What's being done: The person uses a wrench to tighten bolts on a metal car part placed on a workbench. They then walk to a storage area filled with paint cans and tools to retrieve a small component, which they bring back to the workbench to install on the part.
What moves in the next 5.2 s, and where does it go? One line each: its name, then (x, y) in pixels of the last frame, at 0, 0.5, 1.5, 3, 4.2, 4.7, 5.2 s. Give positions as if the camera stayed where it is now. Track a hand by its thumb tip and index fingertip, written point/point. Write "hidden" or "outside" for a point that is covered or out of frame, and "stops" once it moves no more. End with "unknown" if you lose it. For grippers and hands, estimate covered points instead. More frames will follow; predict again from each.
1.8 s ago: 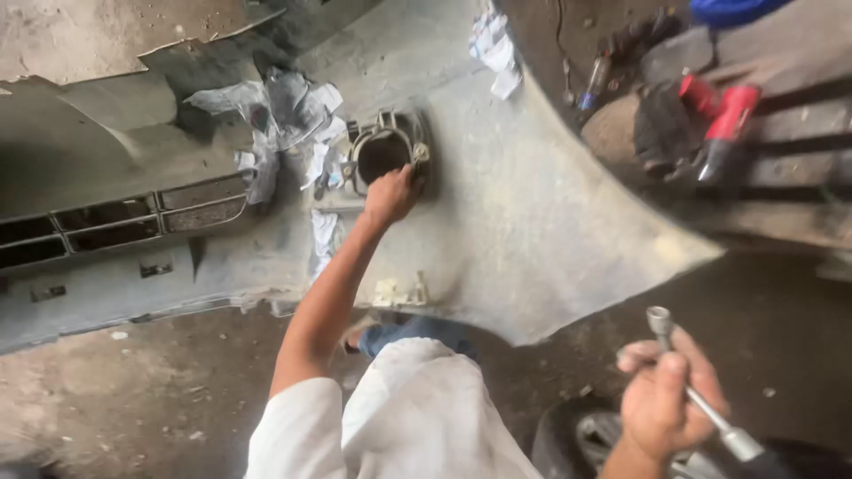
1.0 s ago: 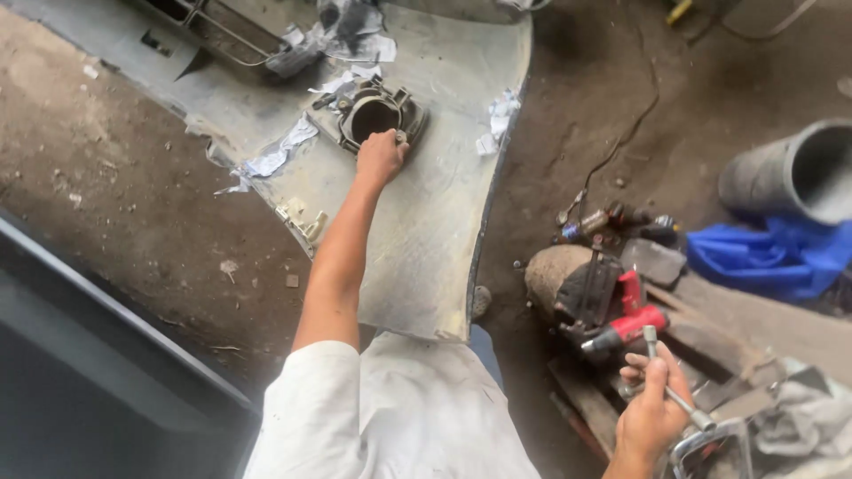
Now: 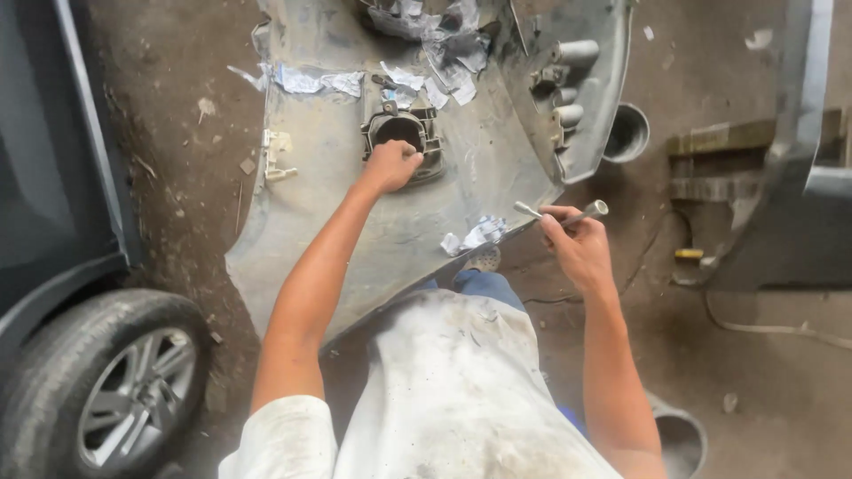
Y-shaped metal socket wrench: (559, 222) (503, 135) (461, 121) (468, 130) (472, 149) (484, 129) (484, 125)
left hand: (420, 157)/(413, 154) (434, 152)/(439, 157) (419, 149)/(430, 158) (438, 156)/(436, 163) (441, 157)/(440, 165) (446, 145)/(442, 163) (451, 141)/(446, 162)
right hand: (543, 218)/(540, 210) (486, 142)/(484, 146) (455, 126)/(453, 131) (459, 134)/(459, 137) (464, 145)/(458, 150) (473, 128)/(472, 133) (474, 125)/(471, 129)

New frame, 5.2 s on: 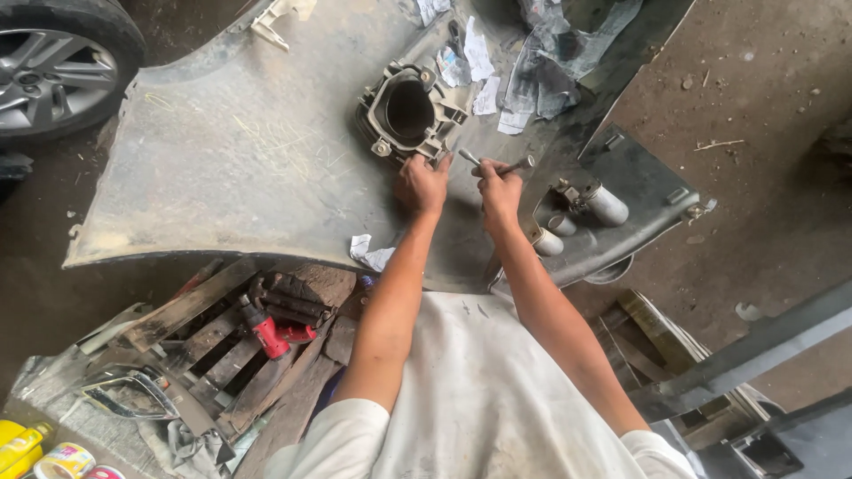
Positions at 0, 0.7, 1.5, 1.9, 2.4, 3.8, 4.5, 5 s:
Y-shaped metal socket wrench: (493, 170) (472, 171) (474, 175) (481, 174) (476, 176) (487, 182) (478, 181) (479, 180)
left hand: (453, 157)/(431, 169) (439, 164)/(427, 167) (447, 169)/(435, 175) (478, 182)/(481, 196) (478, 186)/(472, 190) (489, 164)/(496, 182) (491, 214)/(474, 211) (492, 187)/(483, 190)
right hand: (485, 163)/(480, 162) (466, 161)/(463, 166) (465, 165)/(463, 178) (482, 158)/(505, 160) (481, 173)/(489, 169) (496, 161)/(485, 168) (503, 171)/(496, 169) (483, 184)/(483, 184)

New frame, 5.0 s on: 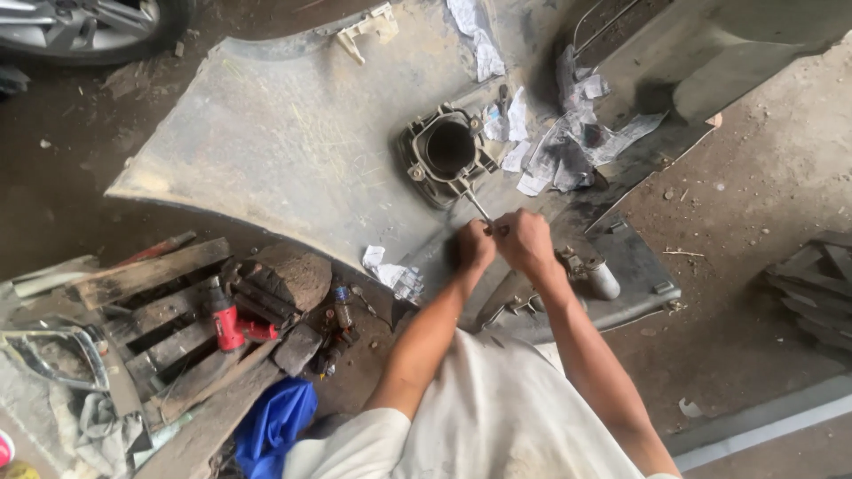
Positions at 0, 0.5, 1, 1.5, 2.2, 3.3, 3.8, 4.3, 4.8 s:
left hand: (498, 233)/(488, 234) (501, 211)/(495, 220) (500, 237)/(495, 230) (478, 241)/(478, 224) (488, 225)/(487, 222) (483, 222)/(483, 218) (483, 215)/(482, 213) (483, 209)/(482, 218) (481, 197)/(493, 207)

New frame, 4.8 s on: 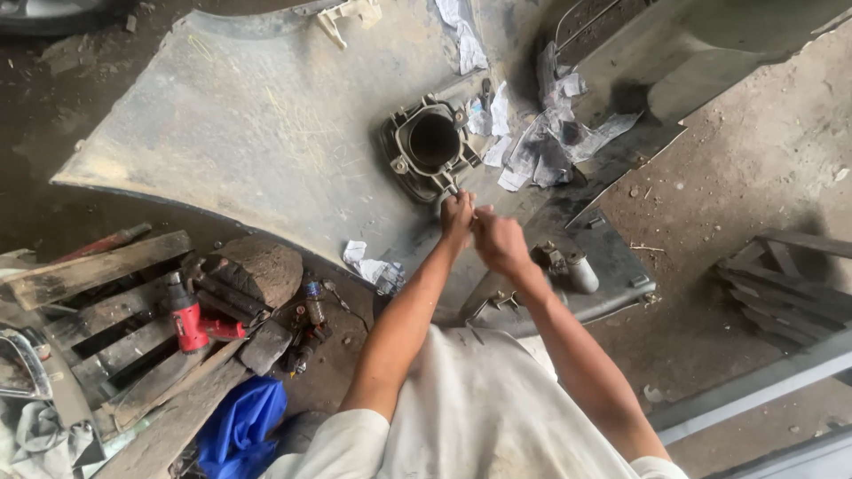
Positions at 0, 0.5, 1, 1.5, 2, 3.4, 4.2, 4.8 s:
left hand: (463, 189)/(475, 199) (464, 187)/(469, 204) (454, 192)/(463, 202) (468, 203)/(458, 208) (466, 194)/(467, 200) (475, 227)/(473, 224) (451, 210)/(466, 211) (461, 224)/(464, 225)
right hand: (478, 221)/(476, 217) (490, 223)/(477, 227) (467, 222)/(469, 218) (471, 218)/(495, 206) (515, 200)/(478, 223) (492, 219)/(493, 213) (461, 224)/(470, 202) (466, 207)/(463, 208)

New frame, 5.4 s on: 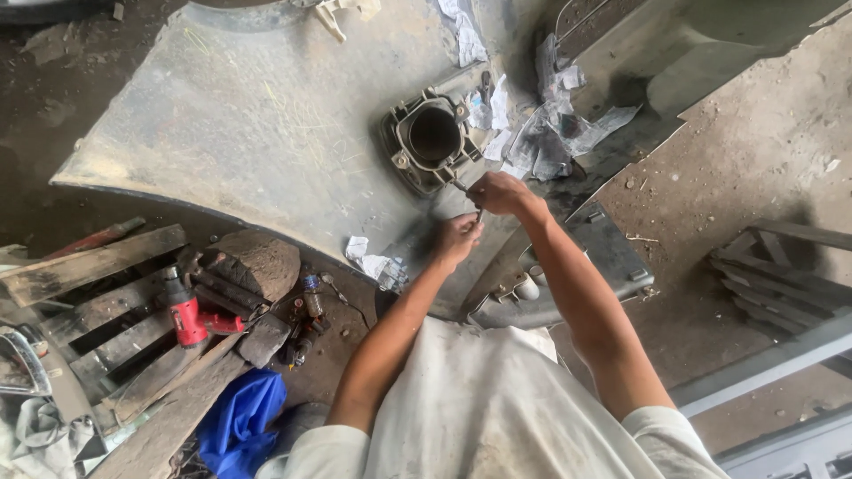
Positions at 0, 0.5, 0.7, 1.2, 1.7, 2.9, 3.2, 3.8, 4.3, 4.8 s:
left hand: (478, 226)/(481, 219) (481, 217)/(477, 216) (478, 221)/(471, 228) (448, 216)/(444, 213) (454, 194)/(460, 200) (442, 190)/(438, 189) (443, 193)/(437, 192) (445, 200)/(443, 189) stops
right hand: (469, 198)/(474, 202) (477, 204)/(478, 203) (470, 204)/(466, 204) (463, 204)/(469, 200) (465, 203)/(473, 198) (451, 185)/(454, 174) (455, 181)/(450, 184) (460, 183)/(454, 178) stops

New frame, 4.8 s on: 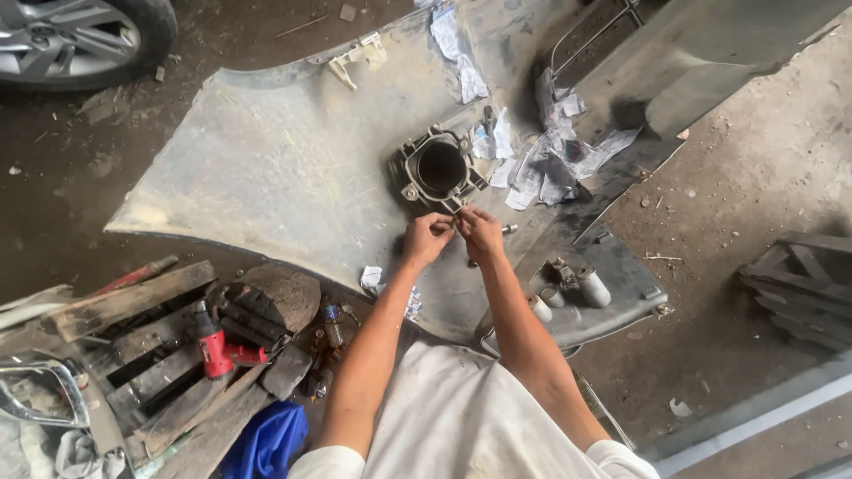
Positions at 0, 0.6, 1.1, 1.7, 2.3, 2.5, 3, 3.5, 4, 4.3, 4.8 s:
left hand: (453, 232)/(451, 221) (456, 232)/(452, 221) (455, 224)/(451, 216) (458, 220)/(451, 220) (462, 225)/(458, 223) (464, 229)/(461, 222) (460, 227)/(451, 201) (457, 222)/(457, 198) (458, 223)/(456, 198) (457, 222)/(458, 199) (456, 221)/(446, 216)
right hand: (466, 207)/(463, 206) (463, 217)/(465, 206) (472, 221)/(470, 214) (471, 217)/(466, 204) (467, 212)/(467, 204) (467, 213)/(469, 205) (470, 220)/(467, 206) (470, 218)/(469, 212) (469, 225)/(472, 213) (470, 221)/(470, 213) (474, 220)/(471, 209)

